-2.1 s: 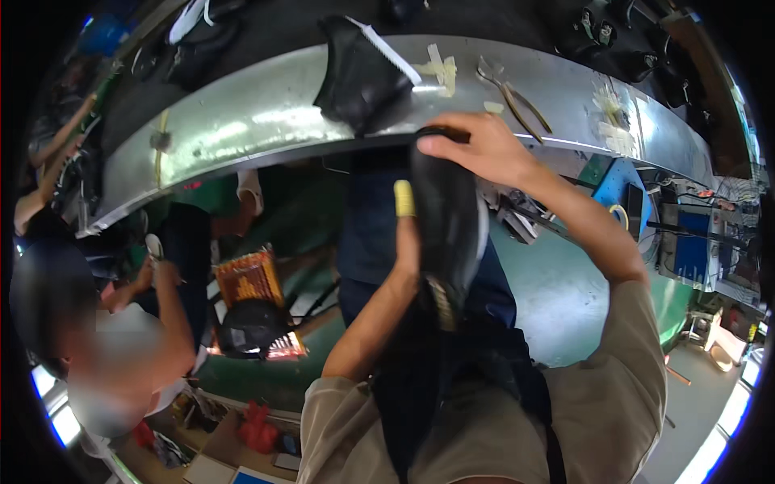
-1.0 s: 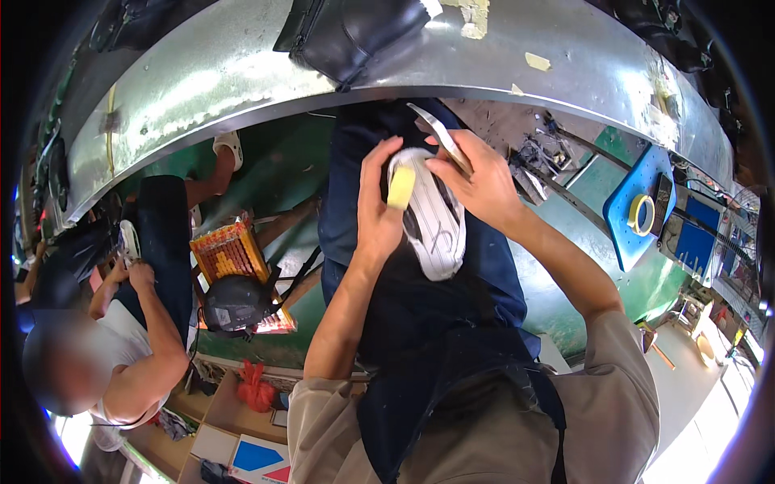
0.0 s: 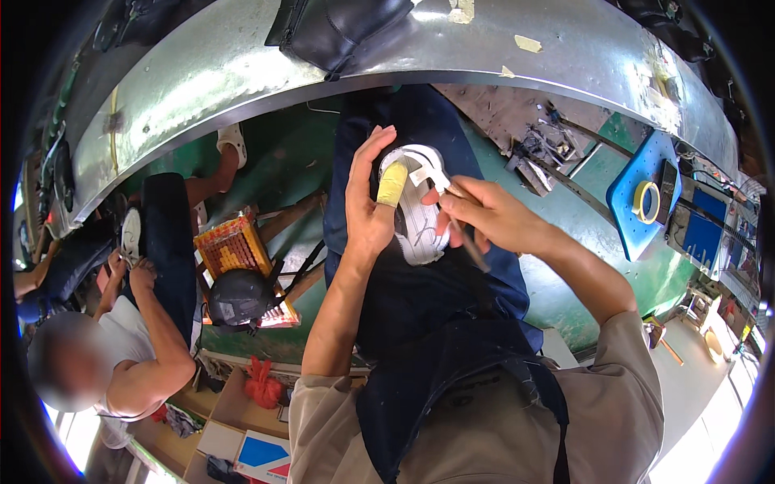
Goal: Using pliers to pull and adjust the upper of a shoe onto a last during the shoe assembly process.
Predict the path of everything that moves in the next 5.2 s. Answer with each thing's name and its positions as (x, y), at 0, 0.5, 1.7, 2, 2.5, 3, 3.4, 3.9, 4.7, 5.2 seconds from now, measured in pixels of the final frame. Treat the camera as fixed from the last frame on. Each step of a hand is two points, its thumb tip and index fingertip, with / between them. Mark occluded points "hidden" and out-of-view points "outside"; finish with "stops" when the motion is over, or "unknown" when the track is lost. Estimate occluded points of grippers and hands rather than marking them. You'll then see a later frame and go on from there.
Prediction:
black leather boot on a last with white insole: (415, 206) (412, 207) (408, 208) (410, 205) (414, 198) (416, 188) (411, 192) (413, 194) (415, 190) (426, 204)
metal lasting pliers: (448, 194) (445, 188) (413, 156) (416, 147) (431, 232) (435, 230) (425, 240) (441, 249) (466, 215) (444, 229)
left hand: (398, 173)/(394, 136) (389, 178)/(388, 141) (383, 181)/(389, 134) (389, 177)/(376, 133) (400, 188)/(381, 136) (390, 217)/(407, 200) (390, 198)/(419, 198) (419, 200)/(418, 204) (417, 231)/(387, 202) (414, 251)/(384, 196)
right hand: (441, 196)/(434, 202) (434, 194)/(445, 210) (418, 177)/(431, 168) (418, 168)/(437, 165) (459, 238)/(454, 231) (437, 249)/(456, 240) (420, 253)/(435, 247) (446, 267)/(455, 248) (473, 240)/(483, 227) (451, 238)/(464, 224)

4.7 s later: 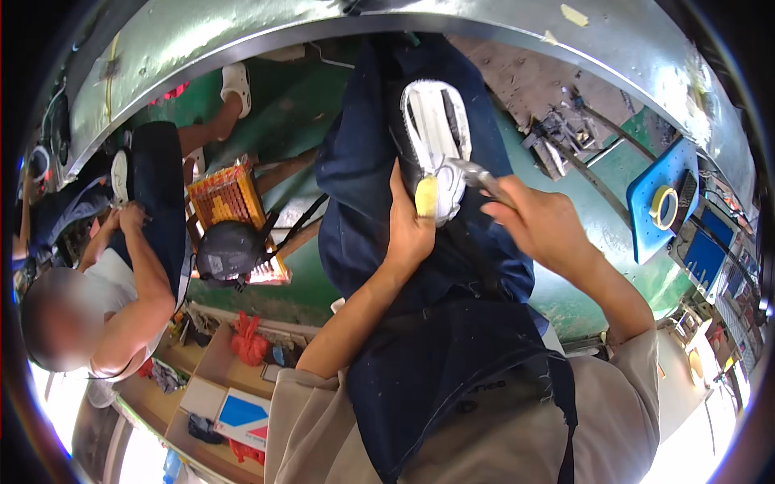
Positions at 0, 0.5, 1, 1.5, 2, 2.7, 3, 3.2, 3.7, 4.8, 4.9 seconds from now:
black leather boot on a last with white insole: (434, 150) (443, 166) (428, 164) (416, 161) (414, 166) (423, 164) (428, 165) (497, 199) (447, 146) stops
metal lasting pliers: (487, 184) (461, 194) (444, 168) (436, 174) (417, 138) (432, 158) (506, 167) (497, 149) (481, 157) (471, 158) (467, 160)
left hand: (430, 193)/(401, 159) (423, 215)/(400, 151) (407, 164)/(394, 120) (404, 158)/(382, 106) (397, 166)/(380, 109) (426, 180)/(389, 109) (441, 179)/(396, 116) (458, 244)/(474, 205) (398, 111)/(437, 105) (417, 138)/(420, 110) (419, 141)/(420, 110)
right hand: (490, 212)/(503, 200) (466, 207)/(482, 193) (450, 187)/(468, 179) (439, 184)/(455, 184) (429, 159)/(447, 147) (438, 173)/(459, 160) (495, 160)/(497, 176) (522, 160)/(493, 163) (478, 173)/(486, 162) (494, 181)/(500, 169) (489, 178)/(496, 167)

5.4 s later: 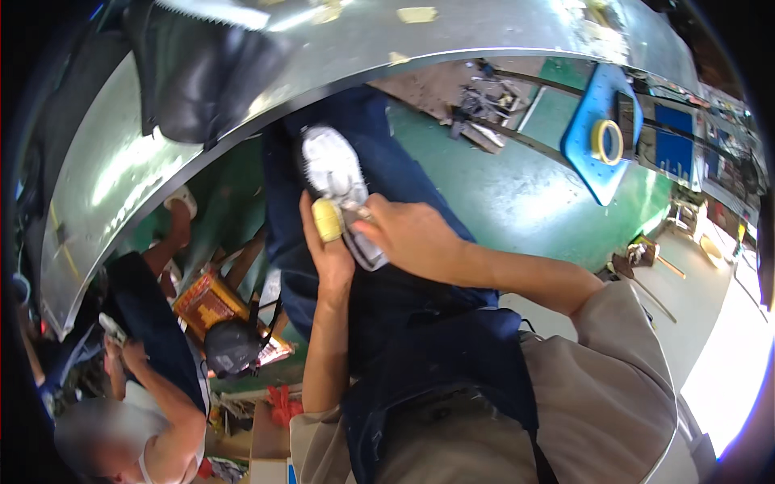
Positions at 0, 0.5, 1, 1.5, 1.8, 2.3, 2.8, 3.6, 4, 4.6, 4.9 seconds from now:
metal lasting pliers: (360, 214) (334, 189) (386, 196) (389, 227) (379, 236) (387, 241) (373, 230) (373, 178) (366, 186) (384, 169) (368, 145)
left hand: (326, 211)/(306, 190) (344, 206)/(319, 180) (330, 211)/(317, 182) (330, 216)/(304, 181) (331, 224)/(307, 190) (342, 230)/(300, 195) (393, 238)/(307, 199) (308, 189)/(311, 160) (301, 193)/(308, 165) (353, 185)/(318, 157) (365, 188)/(327, 170)
right hand: (357, 229)/(377, 219) (351, 191)/(361, 168) (384, 209)/(401, 205) (378, 221)/(402, 242) (392, 249)/(405, 228) (395, 257)/(419, 240) (387, 237)/(397, 218) (378, 193)/(394, 197) (370, 190)/(374, 205) (387, 191)/(403, 191) (375, 163)/(392, 155)

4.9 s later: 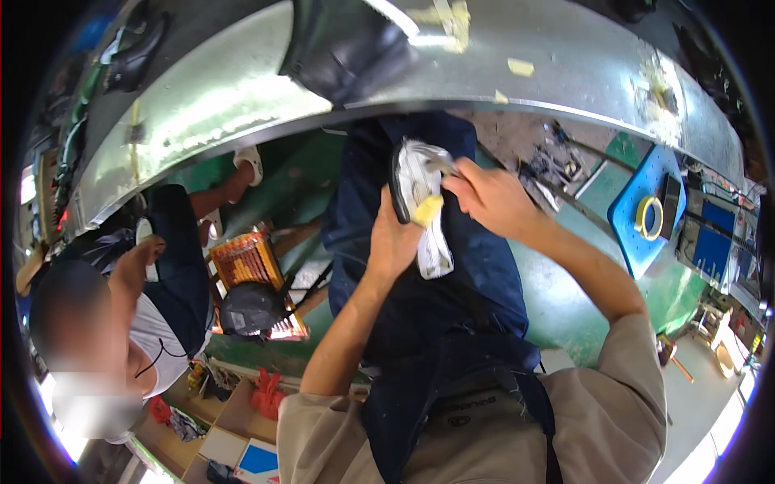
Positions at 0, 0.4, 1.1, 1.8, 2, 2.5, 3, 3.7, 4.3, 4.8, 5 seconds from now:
black leather boot on a last with white insole: (423, 203) (430, 186) outside hidden hidden hidden hidden hidden hidden hidden hidden
black leather boot on a last with white insole: (349, 46) (349, 46) (345, 67) (372, 160) (399, 205) (416, 236) (410, 250) (407, 251) (414, 257) (415, 251) (418, 243)
metal lasting pliers: (448, 167) (491, 230) outside (497, 163) (486, 172) (424, 154) (469, 166) (422, 220) (447, 258) (431, 229) (453, 232)
left hand: (434, 205)/(404, 181) (413, 179)/(423, 145) (287, 4)/(270, 13) (247, 172)/(251, 138) (339, 248)/(322, 230) (381, 203)/(380, 166) (403, 215)/(382, 182) (385, 217)/(379, 188) (374, 168)/(393, 156) (376, 175)/(396, 171) (378, 158)/(402, 173)
right hand: (450, 183)/(464, 182) (500, 245)/(477, 237) outside (487, 165)/(462, 161) (458, 186)/(462, 174) (410, 177)/(414, 156) (446, 193)/(444, 186) (419, 239)/(435, 236) (435, 273)/(441, 271) (429, 241)/(445, 232) (454, 248)/(461, 239)

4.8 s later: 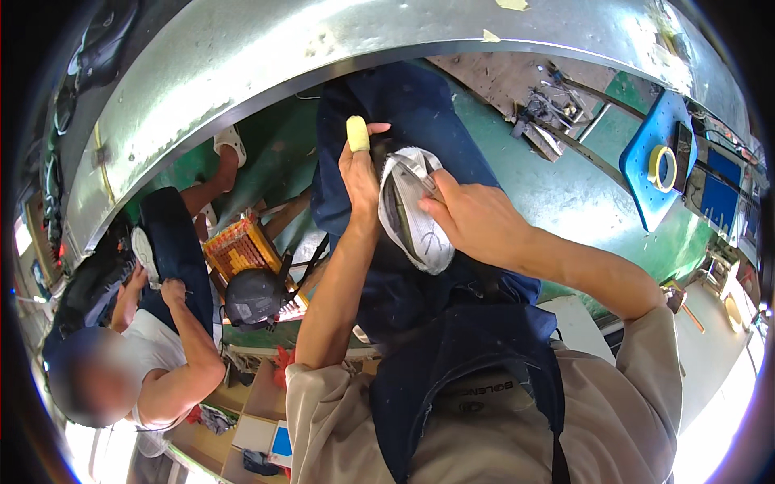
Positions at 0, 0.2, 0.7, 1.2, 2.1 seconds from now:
black leather boot on a last with white insole: (414, 208) (416, 200) (436, 190) (419, 184) (416, 185)
metal lasting pliers: (429, 185) (454, 187) (448, 232) (424, 220) (440, 239)
left hand: (361, 131)/(383, 125) (361, 113)/(390, 125) (372, 108)/(398, 121) (387, 207)/(412, 193) (408, 194)/(415, 194)
right hand: (429, 199)/(445, 187) (458, 205)/(464, 193) (491, 250)/(481, 238) (438, 245)/(450, 231) (452, 259)/(461, 235)

